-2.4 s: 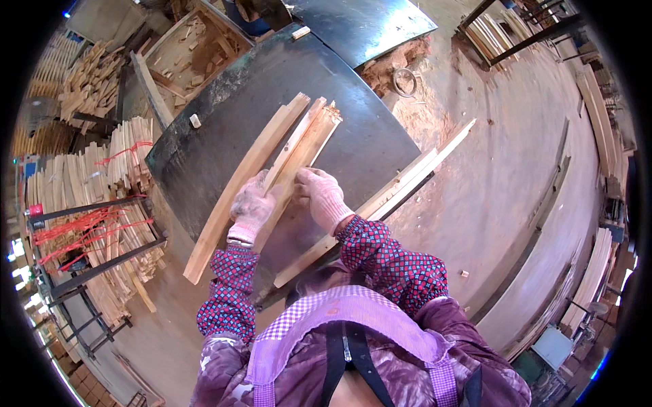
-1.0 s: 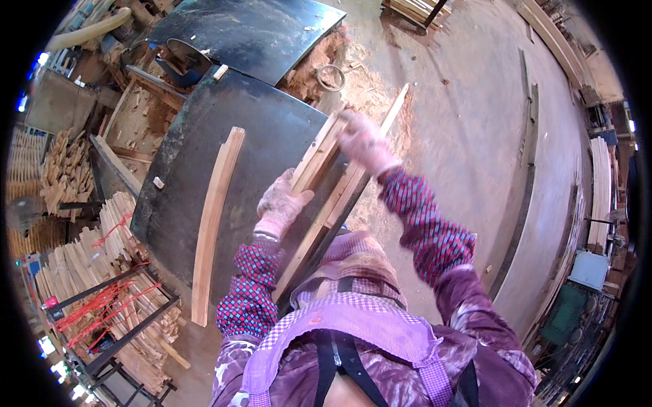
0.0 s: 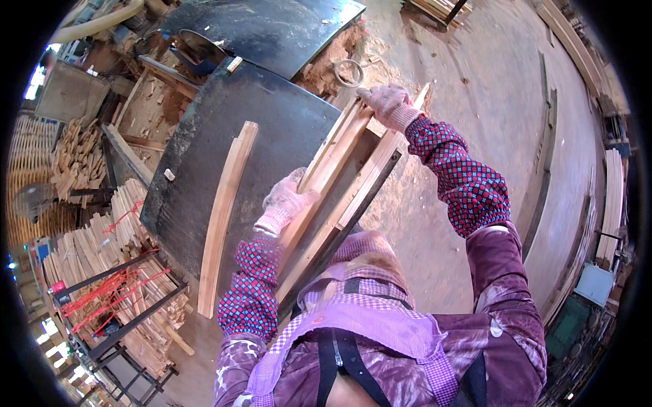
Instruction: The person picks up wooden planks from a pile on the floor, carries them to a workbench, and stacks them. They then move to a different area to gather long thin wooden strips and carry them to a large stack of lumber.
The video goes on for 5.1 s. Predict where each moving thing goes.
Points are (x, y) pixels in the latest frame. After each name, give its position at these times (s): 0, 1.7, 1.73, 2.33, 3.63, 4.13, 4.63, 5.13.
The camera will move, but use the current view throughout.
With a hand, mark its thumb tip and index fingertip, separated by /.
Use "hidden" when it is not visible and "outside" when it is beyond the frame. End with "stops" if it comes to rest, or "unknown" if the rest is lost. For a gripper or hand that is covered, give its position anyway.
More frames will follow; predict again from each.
long wooden plank with stepped end: (221, 214) (224, 219) (226, 217) (312, 167) (306, 186) (310, 190) (293, 176) (325, 169)
short knotty wooden plank: (314, 166) (323, 199) (323, 197) (339, 189) stops
short wooden plank: (323, 173) (332, 205) (332, 204) (347, 193) stops
left hand: (316, 195)/(302, 172) (231, 237)/(213, 230) (233, 236)/(215, 228) (305, 187)/(300, 163) (276, 215)/(286, 180) (264, 228)/(272, 191) (300, 195)/(288, 162) (325, 184)/(319, 167)
right hand: (372, 101)/(360, 91) (336, 185)/(331, 165) (336, 186)/(330, 166) (347, 221)/(346, 200) (373, 149)/(357, 155) (364, 144)/(362, 155) (412, 155)/(399, 162) (372, 197)/(370, 196)

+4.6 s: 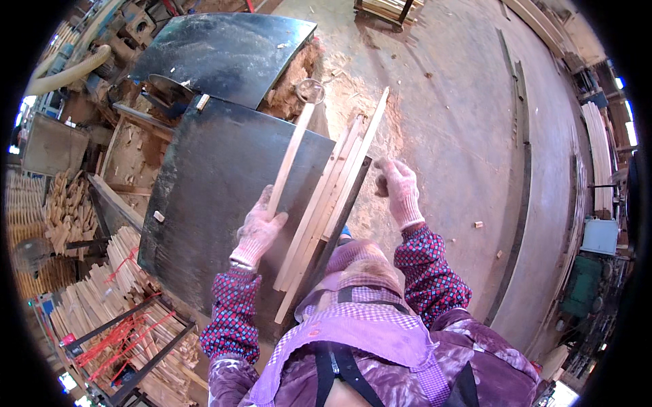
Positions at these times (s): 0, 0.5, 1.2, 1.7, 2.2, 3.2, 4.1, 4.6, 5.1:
long wooden plank with stepped end: (275, 198) (305, 187) (311, 192) (306, 209) (310, 199) (315, 232) (329, 227) (311, 200) (301, 206)
short knotty wooden plank: (314, 198) (314, 198) (314, 198) (314, 198) (322, 188) (328, 210) (337, 209) (325, 180) (322, 210)
short wooden plank: (322, 202) (322, 202) (322, 202) (322, 202) (330, 193) (341, 214) (349, 216) (333, 188) (329, 212)
long narrow wooden plank: (335, 203) (335, 203) (335, 203) (335, 203) (338, 202) (367, 217) (376, 217) (343, 201) (334, 207)
left hand: (284, 215)/(269, 186) (307, 201)/(299, 186) (312, 200)/(304, 187) (321, 239)/(287, 205) (338, 230)/(296, 204) (327, 261)/(291, 240) (345, 266)/(300, 251) (334, 241)/(293, 214) (332, 227)/(285, 202)
right hand: (383, 158)/(373, 167) (354, 206)/(353, 205) (352, 209)/(350, 210) (362, 218)/(360, 219) (400, 127)/(395, 132) (290, 26)/(295, 35) (291, 30)/(291, 32) (388, 29)/(386, 28) (349, 239)/(345, 240)

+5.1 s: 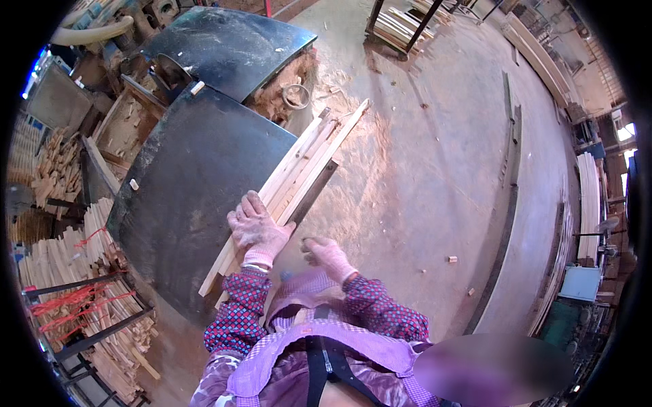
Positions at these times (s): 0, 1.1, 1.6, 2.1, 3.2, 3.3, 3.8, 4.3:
long wooden plank with stepped end: (263, 198) (195, 143) (145, 109) (139, 104) (199, 174) (206, 179) (176, 160) (85, 192)
short knotty wooden plank: (275, 198) (193, 137) (143, 105) (137, 102) (208, 161) (213, 168) (172, 160) (74, 194)
short wooden plank: (283, 203) (202, 142) (149, 107) (142, 104) (216, 167) (221, 175) (189, 166) (84, 179)
long narrow wooden plank: (293, 205) (215, 148) (158, 111) (147, 112) (219, 182) (225, 189) (205, 179) (108, 163)
dark metal sliding saw table: (204, 193) (156, 151) (122, 120) (121, 119) (176, 165) (177, 172) (206, 200) (206, 200)
left hand: (289, 225)/(249, 191) (215, 166)/(186, 143) (159, 122)/(143, 108) (150, 116)/(136, 103) (224, 187)/(206, 165) (237, 192)/(211, 167) (209, 191)/(162, 156) (119, 201)/(74, 197)
right hand: (306, 242)/(303, 244) (208, 211)/(213, 208) (149, 153)/(155, 155) (142, 139)/(150, 150) (227, 222)/(238, 230) (242, 207)/(251, 215) (210, 155)/(220, 149) (116, 192)/(111, 154)

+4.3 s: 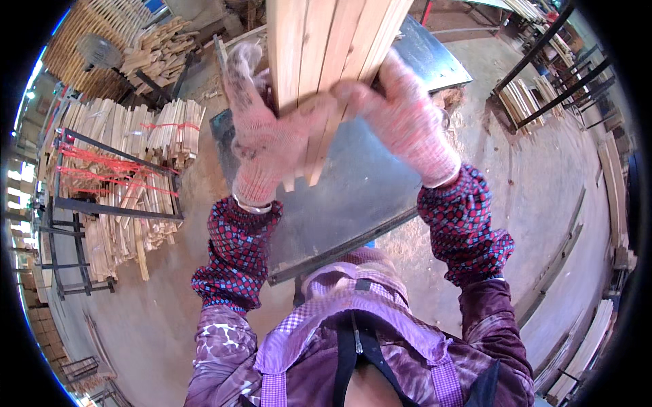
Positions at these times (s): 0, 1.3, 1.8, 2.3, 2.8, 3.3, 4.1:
long wooden plank with stepped end: (286, 66) (306, 175) (341, 182) (379, 183) (377, 183) (341, 116) (304, 48)
short knotty wooden plank: (314, 56) (325, 182) (356, 187) (394, 186) (390, 187) (354, 121) (315, 48)
short wooden plank: (340, 56) (326, 190) (359, 196) (398, 194) (394, 194) (359, 127) (318, 53)
long narrow wooden plank: (362, 66) (310, 200) (350, 207) (391, 204) (388, 204) (352, 136) (312, 59)
dark metal sliding saw table: (331, 168) (331, 168) (331, 168) (331, 168) (328, 147) (302, 100) (280, 47)
left hand: (328, 101)/(269, 60) (336, 206)/(323, 155) (360, 214)/(349, 171) (400, 217)/(385, 174) (396, 214)/(381, 173) (367, 145)/(349, 108) (314, 62)/(303, 39)
right hand: (341, 92)/(348, 60) (335, 199)/(332, 159) (385, 262)/(400, 245) (370, 237)/(370, 236) (355, 233)/(354, 235) (325, 177)/(331, 173) (285, 86)/(288, 89)

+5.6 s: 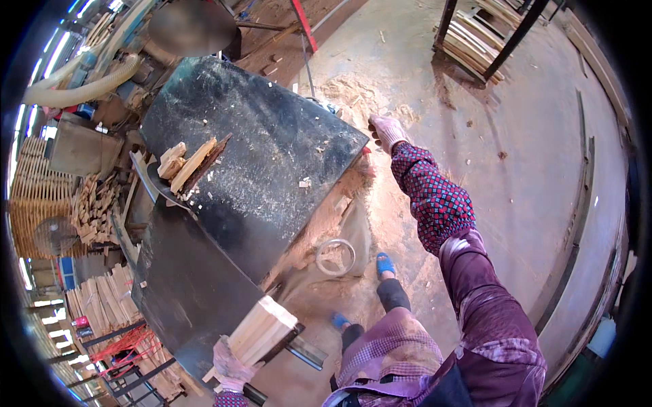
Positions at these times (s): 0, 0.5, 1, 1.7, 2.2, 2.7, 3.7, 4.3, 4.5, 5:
long wooden plank with stepped end: (236, 336) (264, 355) (269, 375) (243, 373) stops
short knotty wooden plank: (248, 336) (286, 360) (297, 368) (267, 350) (259, 345) (260, 369) stops
short wooden plank: (255, 341) (292, 369) (305, 374) (275, 351) (278, 344) (277, 399) (242, 386) (250, 392) (249, 392) (254, 392)
long narrow wooden plank: (258, 350) (291, 378) (305, 383) (275, 359) (279, 354) (281, 397) (252, 393) (269, 400) (273, 395) (275, 402)
left hand: (261, 365)/(225, 338) (287, 375)/(262, 360) (316, 383)/(281, 357) (295, 365)/(260, 352) (272, 357)/(264, 351) (285, 398)/(266, 390) (233, 395)/(241, 378) (244, 399)/(256, 385) (242, 399)/(254, 384) (260, 398)/(249, 380)
right hand: (368, 118)/(368, 126) (362, 109)/(361, 109) (418, 140)/(414, 144) (363, 330)/(361, 317) (278, 341)/(264, 318) (299, 397)/(288, 386) outside/(259, 389) outside/(273, 397) outside/(277, 390) outside/(270, 395)

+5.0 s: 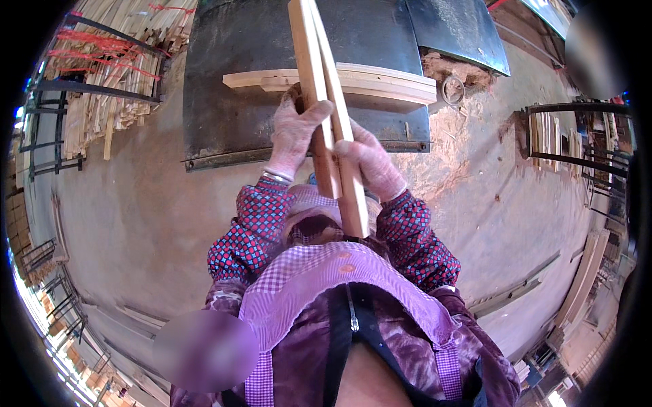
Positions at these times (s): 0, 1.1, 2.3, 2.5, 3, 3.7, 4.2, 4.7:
long wooden plank with stepped end: (334, 73) (334, 73) (334, 73) (334, 73) (334, 73) (334, 73) (439, 68) (521, 203)
short knotty wooden plank: (351, 88) (351, 88) (336, 127) (361, 176) (435, 144) (254, 116) (271, 115) (494, 118)
short wooden plank: (314, 100) (264, 100) (195, 137) (202, 145) (259, 96) (229, 119) (241, 123) (481, 108)
long narrow wooden plank: (341, 122) (285, 119) (206, 139) (213, 146) (281, 110) (247, 140) (259, 151) (475, 132)
left hand: (331, 103)/(313, 89) (293, 99)/(287, 97) (198, 123)/(208, 117) (195, 132)/(223, 120) (267, 77)/(297, 70) (237, 123)/(257, 101) (245, 120)/(250, 96) (488, 94)/(490, 98)
right hand: (339, 146)/(327, 118) (307, 163)/(304, 114) (338, 141)/(334, 113) (373, 160)/(379, 140) (400, 133)/(445, 123) (327, 93)/(342, 51) (464, 134)/(456, 124) (515, 225)/(508, 221)

